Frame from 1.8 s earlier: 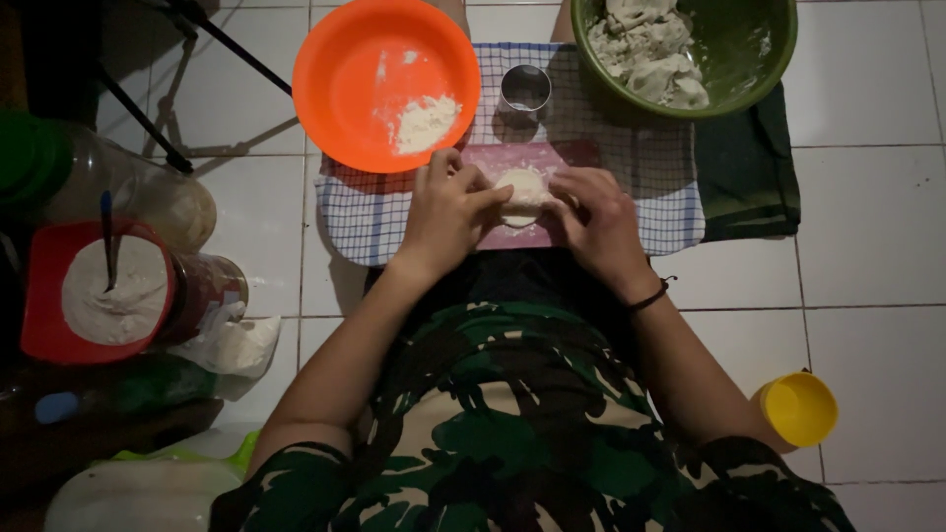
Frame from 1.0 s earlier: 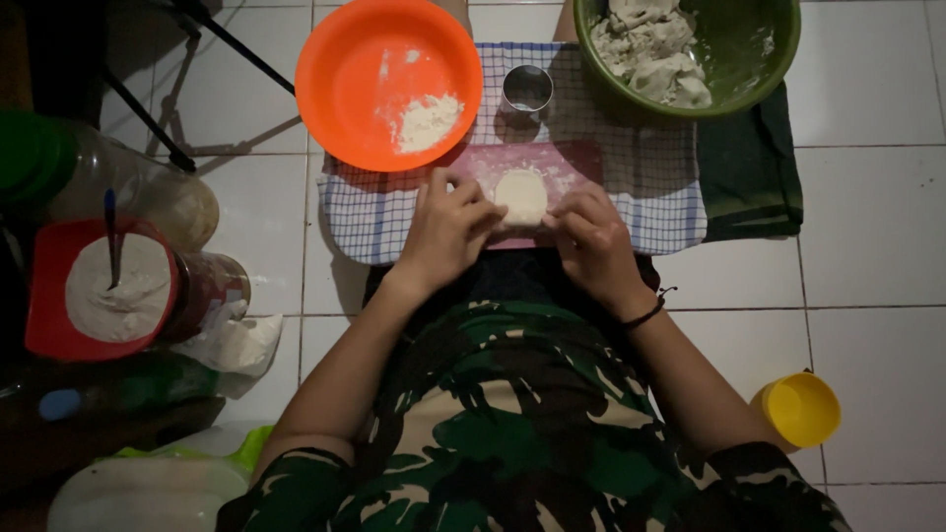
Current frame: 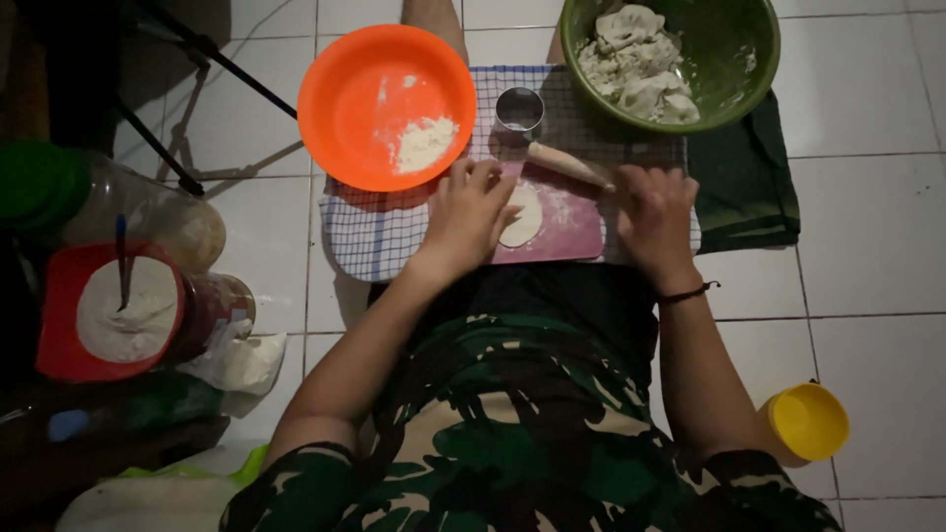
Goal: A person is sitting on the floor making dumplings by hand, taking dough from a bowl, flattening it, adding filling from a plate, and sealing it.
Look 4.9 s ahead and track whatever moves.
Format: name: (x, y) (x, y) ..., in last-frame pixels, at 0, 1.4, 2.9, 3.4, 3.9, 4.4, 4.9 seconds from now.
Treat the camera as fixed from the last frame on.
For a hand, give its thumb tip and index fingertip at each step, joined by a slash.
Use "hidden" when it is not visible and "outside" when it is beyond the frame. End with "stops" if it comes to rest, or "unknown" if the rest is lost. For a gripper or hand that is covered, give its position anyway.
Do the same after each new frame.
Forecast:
wooden rolling pin: (591, 174) (615, 153) (509, 193) (505, 185) (505, 191) (506, 198) (507, 176)
left hand: (517, 208)/(515, 185) (491, 218)/(479, 216) (491, 204)/(493, 199) (496, 170)/(485, 173) (491, 194)/(485, 186) (495, 202)/(491, 197) (496, 163)/(481, 166)
right hand: (625, 206)/(617, 174) (614, 191)/(631, 173) (519, 202)/(522, 196) (517, 174)/(521, 179) (528, 189)/(519, 183) (524, 202)/(517, 194) (527, 188)/(520, 172)

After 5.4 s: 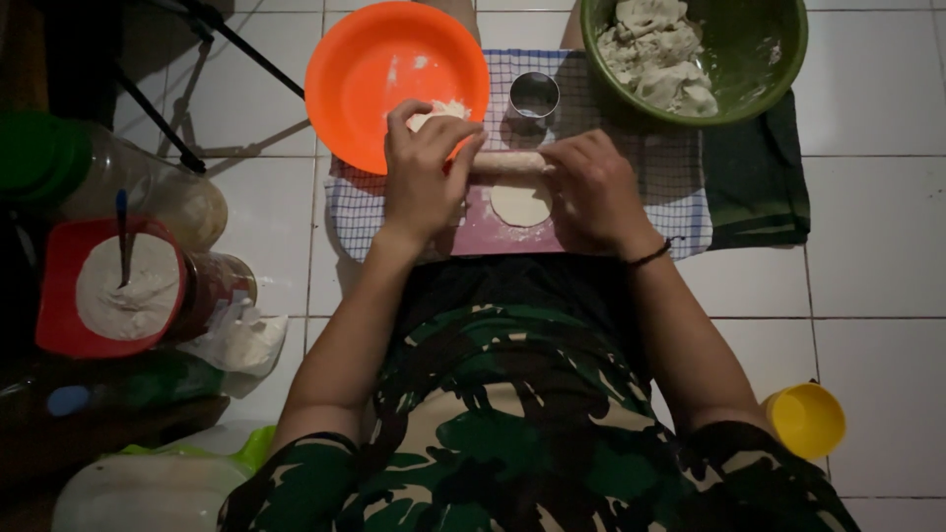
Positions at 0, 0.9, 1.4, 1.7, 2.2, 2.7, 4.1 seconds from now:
wooden rolling pin: (514, 163) (523, 200) (524, 216) (525, 222) (525, 231) (522, 214) (525, 201)
left hand: (485, 140)/(485, 129) (509, 201)/(494, 209) (499, 225)/(498, 217) (504, 220)/(490, 228) (496, 227)/(500, 218) (501, 219)/(499, 207) (503, 209)/(499, 199)
right hand: (549, 173)/(540, 155) (547, 203)/(546, 200) (547, 219)/(550, 220) (557, 221)/(548, 214) (553, 241)/(543, 220) (554, 219)/(541, 203) (545, 204)/(555, 209)

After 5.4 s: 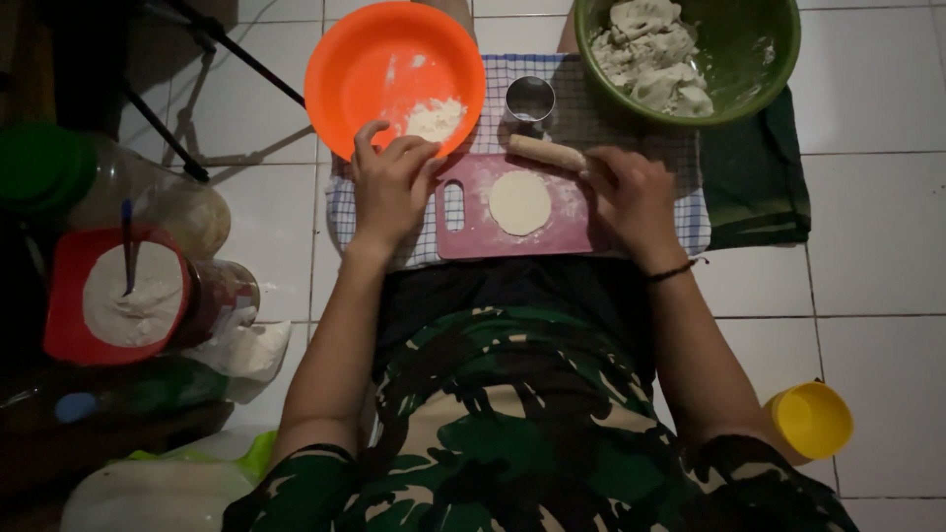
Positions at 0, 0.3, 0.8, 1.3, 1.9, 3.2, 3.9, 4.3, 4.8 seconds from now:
wooden rolling pin: (576, 160) (556, 150) (553, 142) stops
metal ring cutter: (529, 102) (529, 102) (529, 107) (550, 172) (527, 189) stops
left hand: (442, 158)/(439, 148) (464, 148)/(462, 134) (494, 174)/(503, 154) (522, 257)/(504, 192) (499, 184)/(510, 168) (514, 170)/(518, 170) (514, 169)/(509, 179) (514, 173)/(505, 183) (508, 175)/(496, 192)
right hand: (591, 175)/(589, 157) (563, 165)/(564, 142) (526, 136)/(540, 126) (544, 203)/(565, 196) (526, 216)/(547, 200) (543, 189)/(544, 171) (547, 186)/(544, 175) (550, 182)/(546, 169) (548, 175)/(537, 163)

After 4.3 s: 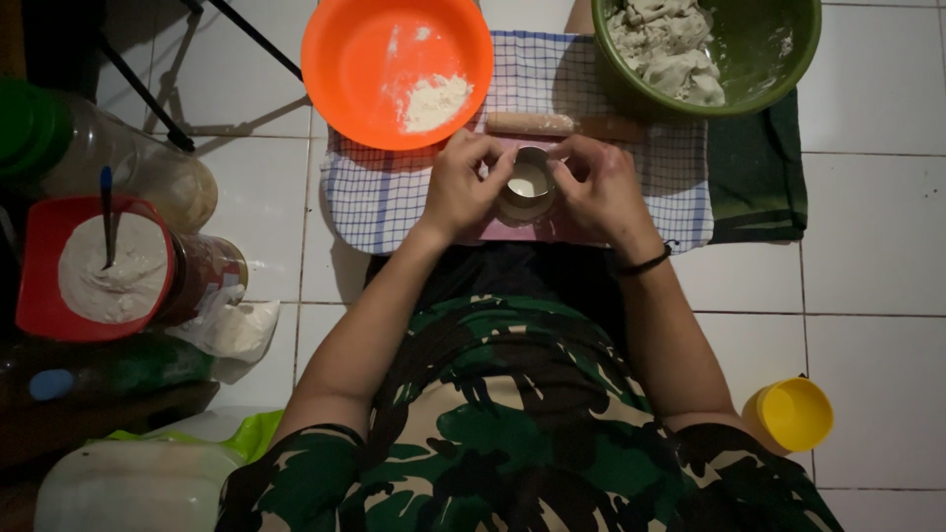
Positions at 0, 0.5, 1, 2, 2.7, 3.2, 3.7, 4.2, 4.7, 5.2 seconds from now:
metal ring cutter: (528, 179) (526, 177) (523, 180) (567, 98) (520, 63) (527, 65) stops
dough trimming strip: hidden hidden hidden hidden hidden (522, 211) (533, 176) (543, 203) (537, 193) (550, 178)
left hand: (517, 157)/(507, 168) (511, 158)/(498, 176) (508, 165)/(492, 180) (485, 149)/(492, 154) (498, 163)/(497, 162) (513, 160)/(510, 157) (521, 175)/(525, 155) (524, 224)/(527, 195) (510, 204)/(510, 196) (526, 197)/(530, 173)
right hand: (553, 168)/(548, 155) (551, 161)/(540, 147) (541, 155)/(528, 154) (539, 127)/(559, 57) (512, 93)/(518, 29) (544, 163)/(550, 135) (556, 171)/(547, 166) (558, 207)/(555, 192) (551, 193)/(548, 176) (559, 191)/(568, 173)

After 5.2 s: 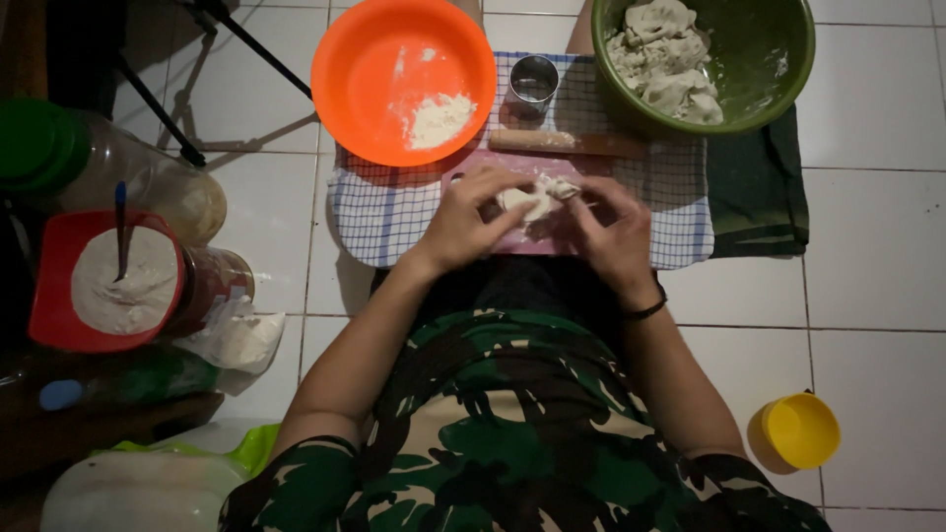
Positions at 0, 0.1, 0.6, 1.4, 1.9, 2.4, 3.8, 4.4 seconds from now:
flat round dough wrapper: (529, 201) (529, 201) (529, 201) (517, 198) (506, 193) (393, 61) (370, 44) (370, 44)
dough trimming strip: (551, 189) (565, 187) (569, 168) hidden hidden hidden (569, 181) (569, 181)
left hand: (528, 208)/(532, 184) (520, 199)/(521, 176) (505, 185)/(513, 174) (522, 206)/(519, 165) (509, 188)/(507, 179) (387, 51)/(384, 53) (603, 21)/(607, 16) (635, 79)/(635, 84)
right hand: (561, 202)/(569, 185) (571, 197)/(580, 170) (534, 191)/(545, 179) (530, 195)/(531, 191) (520, 176)/(529, 157) (409, 74)/(415, 66) (669, 41)/(664, 32) (681, 127)/(672, 104)

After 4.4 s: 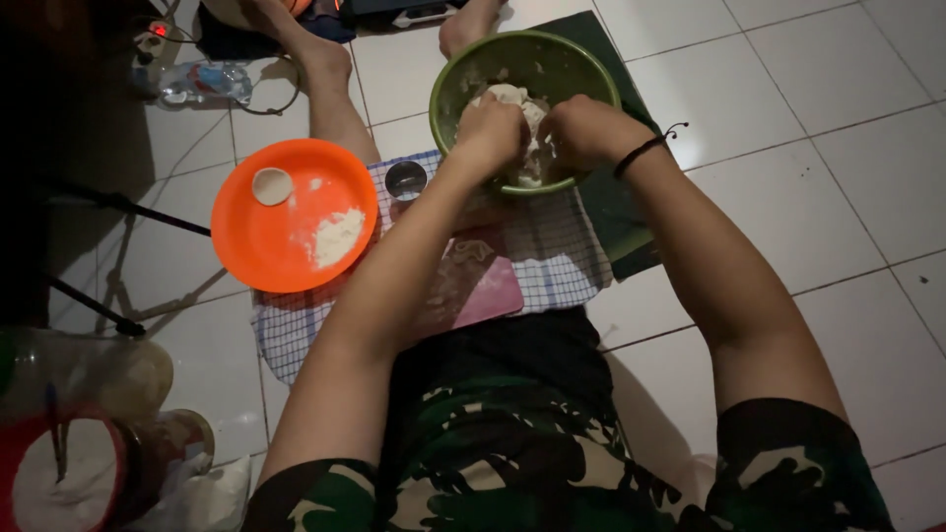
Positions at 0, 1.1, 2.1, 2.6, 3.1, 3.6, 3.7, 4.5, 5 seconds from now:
small lump of dough: hidden (524, 121) (507, 97) (482, 231) (441, 266) (417, 273) (417, 268) (422, 264) (428, 274)
left hand: (516, 138)/(518, 141) (506, 126)/(502, 118) (498, 118)/(501, 98) (425, 252)/(416, 235) (441, 279)/(433, 259) (424, 275)/(423, 276) (422, 270)/(422, 274) (431, 272)/(422, 256) (436, 278)/(424, 262)
right hand: (564, 170)/(550, 152) (553, 155)/(552, 146) (507, 106)/(504, 93) (476, 236)/(468, 232) (447, 264)/(439, 252) (418, 290)/(414, 255) (418, 298)/(418, 248) (434, 273)/(431, 261) (442, 272)/(440, 262)

